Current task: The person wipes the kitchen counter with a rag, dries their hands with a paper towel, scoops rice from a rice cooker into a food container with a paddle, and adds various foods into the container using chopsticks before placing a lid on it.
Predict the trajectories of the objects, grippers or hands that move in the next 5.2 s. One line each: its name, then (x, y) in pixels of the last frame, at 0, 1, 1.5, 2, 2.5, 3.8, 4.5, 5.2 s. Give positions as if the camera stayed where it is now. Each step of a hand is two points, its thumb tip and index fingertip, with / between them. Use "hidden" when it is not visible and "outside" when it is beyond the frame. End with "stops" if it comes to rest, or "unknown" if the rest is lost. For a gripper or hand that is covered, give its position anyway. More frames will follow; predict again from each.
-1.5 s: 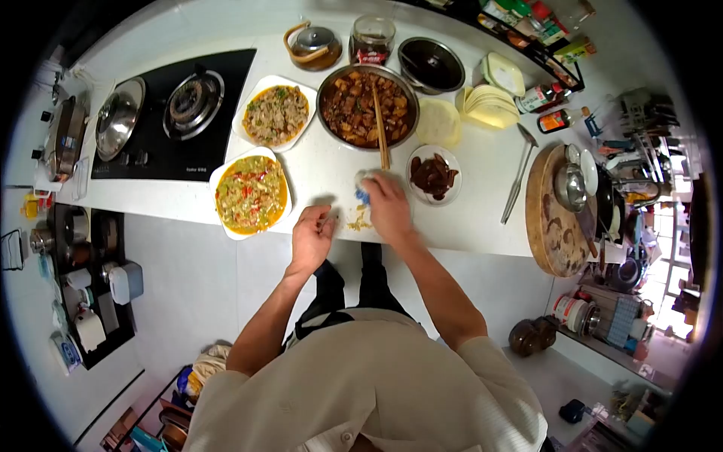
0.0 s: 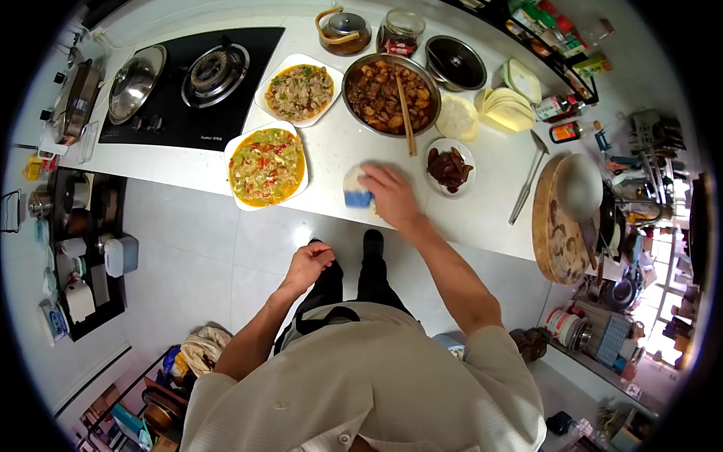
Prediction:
blue and cream cleaning rag: (358, 189) (375, 190) (360, 189) (378, 166) (361, 186) (458, 209) (451, 220) (362, 250)
left hand: (332, 254)/(334, 255) (334, 248)/(337, 251) (320, 250)/(323, 250) (315, 255)/(317, 256) (319, 250)/(323, 250) (380, 269)/(381, 269) (371, 234)/(384, 237) (362, 228)/(378, 231)
right hand: (373, 195)/(359, 185) (379, 207)/(393, 184) (355, 200)/(356, 176) (380, 159)/(376, 163) (366, 183)/(363, 170) (455, 217)/(457, 209) (447, 226)/(454, 214) (364, 250)/(358, 239)

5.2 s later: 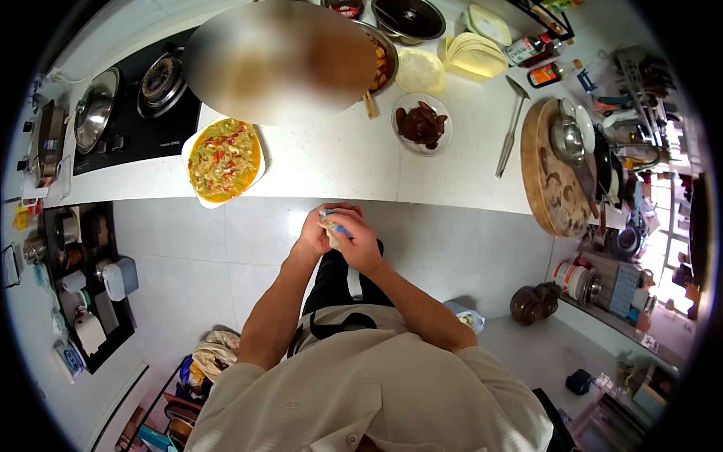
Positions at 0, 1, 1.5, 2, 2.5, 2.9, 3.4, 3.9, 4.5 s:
blue and cream cleaning rag: (333, 227) (451, 257) (587, 258) (637, 242) (653, 206) (636, 203) (632, 216) (613, 212) (624, 227)
left hand: (334, 204)/(350, 204) (403, 253)/(413, 253) (571, 248)/(573, 255) (636, 217)/(637, 223) (652, 194)/(645, 188) (639, 201)/(635, 186) (624, 215)/(624, 212) (608, 231)/(612, 215) (622, 247)/(626, 234)
right hand: (335, 227)/(327, 216) (460, 237)/(446, 236) (594, 254)/(594, 247) (643, 243)/(642, 238) (654, 210)/(654, 207) (642, 199)/(640, 195) (637, 224)/(638, 218) (612, 222)/(614, 213) (620, 224)/(626, 215)

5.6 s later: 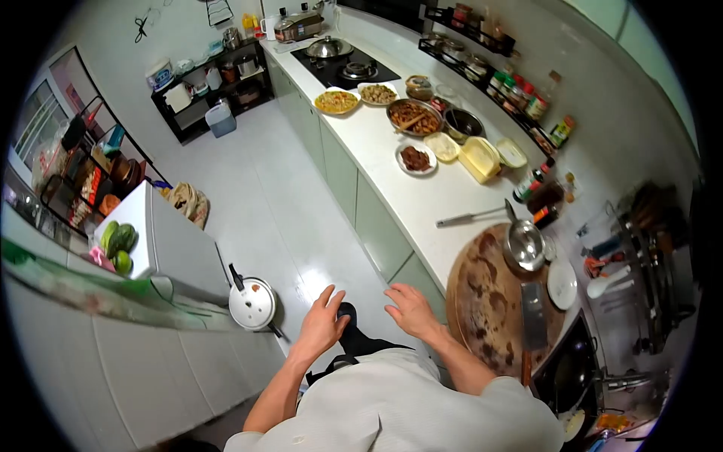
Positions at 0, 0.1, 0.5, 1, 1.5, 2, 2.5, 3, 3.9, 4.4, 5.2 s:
square white plate of green vegetables and red peppers: (337, 102) (337, 102) (337, 102) (337, 102) (337, 104) (340, 112) (356, 120) (362, 121) (372, 81) stops
small round white plate of dark red meat slices: (416, 159) (416, 159) (416, 159) (416, 159) (416, 159) (416, 159) (416, 159) (416, 158) (387, 138) stops
left hand: (348, 318)/(344, 292) (326, 295)/(320, 270) (291, 216)/(287, 201) (304, 111)/(306, 114) (315, 104)/(320, 105) (318, 114)/(323, 113) (334, 120)/(338, 120) (339, 119)/(342, 119) (327, 118)/(332, 131) (293, 90)/(314, 96) (247, 66)/(261, 70)
right hand: (389, 307)/(389, 291) (371, 282)/(370, 267) (348, 228)/(346, 218) (337, 157)/(341, 153) (339, 154)/(344, 153) (341, 156)/(346, 155) (351, 165)/(356, 163) (411, 169)/(410, 173) (367, 148)/(362, 155) (286, 101)/(292, 87) (256, 74)/(260, 68)

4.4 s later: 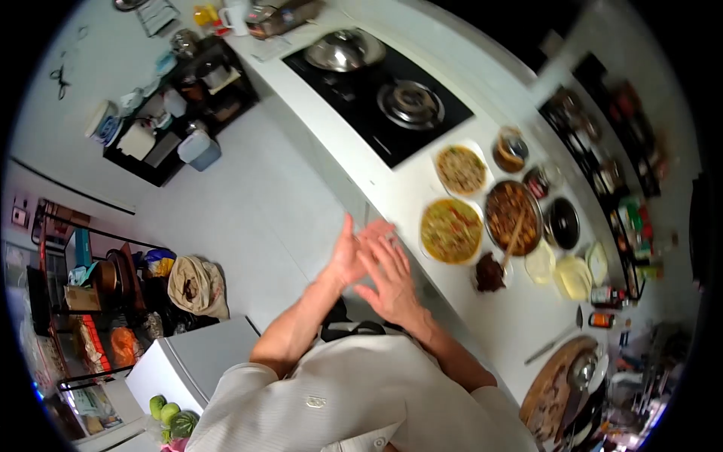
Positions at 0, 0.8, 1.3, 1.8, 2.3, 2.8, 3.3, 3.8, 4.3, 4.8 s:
white paper towel: hidden (127, 98) (127, 98) (127, 98) (125, 96) (122, 90) (150, 64) (184, 45) (175, 65) (172, 57)
left hand: (347, 213)/(387, 220) (225, 141)/(254, 138) (191, 102)/(193, 108) (169, 84)/(166, 89) (127, 101)/(125, 93) (115, 87)/(115, 87) (142, 62)/(148, 56) (166, 62)/(170, 61) (172, 61)/(180, 57) (176, 49)/(185, 46)
right hand: (361, 285)/(365, 251) (246, 144)/(248, 126) (242, 109)/(243, 110) (235, 102)/(236, 100) (211, 95)/(217, 94) (214, 91)/(218, 90) (153, 45)/(156, 35) (182, 35)/(185, 36) (167, 59)/(170, 60) (167, 45)/(172, 48)

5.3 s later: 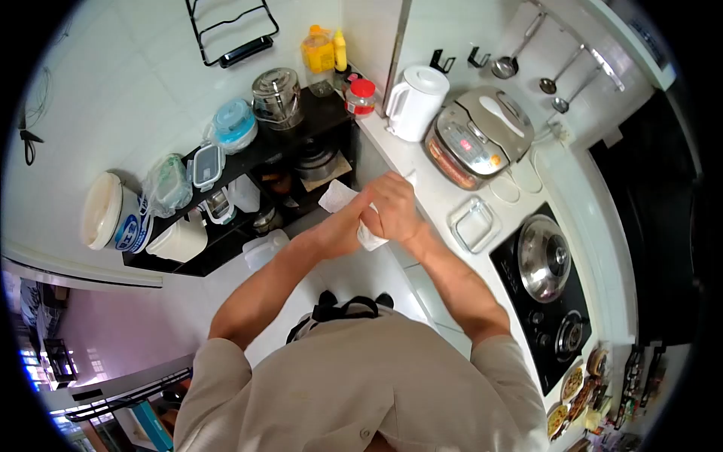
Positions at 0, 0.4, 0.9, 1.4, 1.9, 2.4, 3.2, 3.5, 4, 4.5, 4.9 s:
white paper towel: (354, 215) (395, 184) (400, 230) (457, 199) (454, 199) (427, 201) (395, 168) (398, 188) (385, 195) (406, 207) (371, 185)
left hand: (367, 195)/(389, 204) (416, 217)/(415, 186) (421, 211)/(420, 157) (379, 157)/(416, 140) (416, 170)/(426, 137) (393, 134)/(424, 125) (418, 210)/(427, 193) (431, 247)/(439, 237) (393, 186)/(411, 157) (412, 209)/(405, 203) (380, 191)/(377, 202)
right hand: (360, 208)/(367, 199) (407, 167)/(405, 187) (391, 212)/(405, 204) (472, 174)/(447, 188) (448, 186)/(440, 190) (406, 198)/(415, 203) (415, 172)/(406, 179) (417, 181)/(404, 208) (373, 198)/(400, 154) (391, 249)/(396, 235) (413, 258)/(385, 220)

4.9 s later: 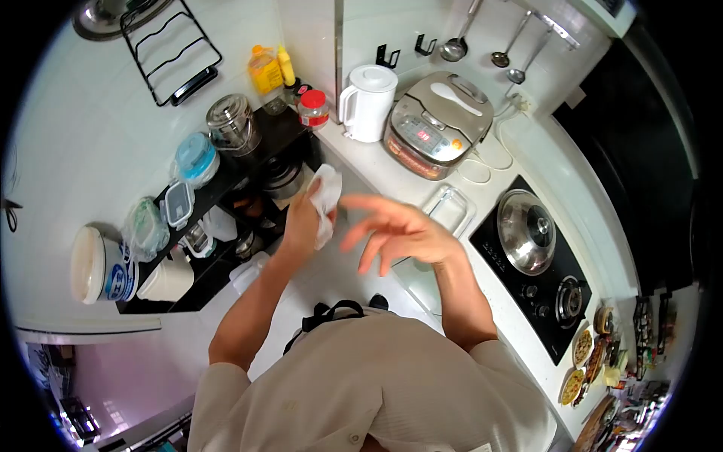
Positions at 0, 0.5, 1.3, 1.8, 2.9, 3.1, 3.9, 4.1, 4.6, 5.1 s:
white paper towel: (324, 200) (350, 228) (331, 198) (323, 181) (347, 233) (367, 202) (360, 182) (358, 191) (363, 188) (375, 186)
left hand: (335, 203)/(336, 214) (370, 211)/(371, 201) (340, 197)/(364, 193) (308, 173)/(357, 162) (301, 152)/(346, 143) (328, 163)/(349, 151) (326, 165)/(339, 139) (297, 157)/(336, 138) (330, 183)/(340, 157) (332, 170)/(374, 170)
right hand: (373, 266)/(341, 233) (346, 207)/(346, 154) (343, 206)/(344, 188) (348, 205)/(362, 207) (350, 227)/(350, 224) (364, 217)/(361, 206) (350, 208)/(346, 175) (338, 242)/(334, 203) (329, 202)/(340, 152) (346, 213)/(342, 193)

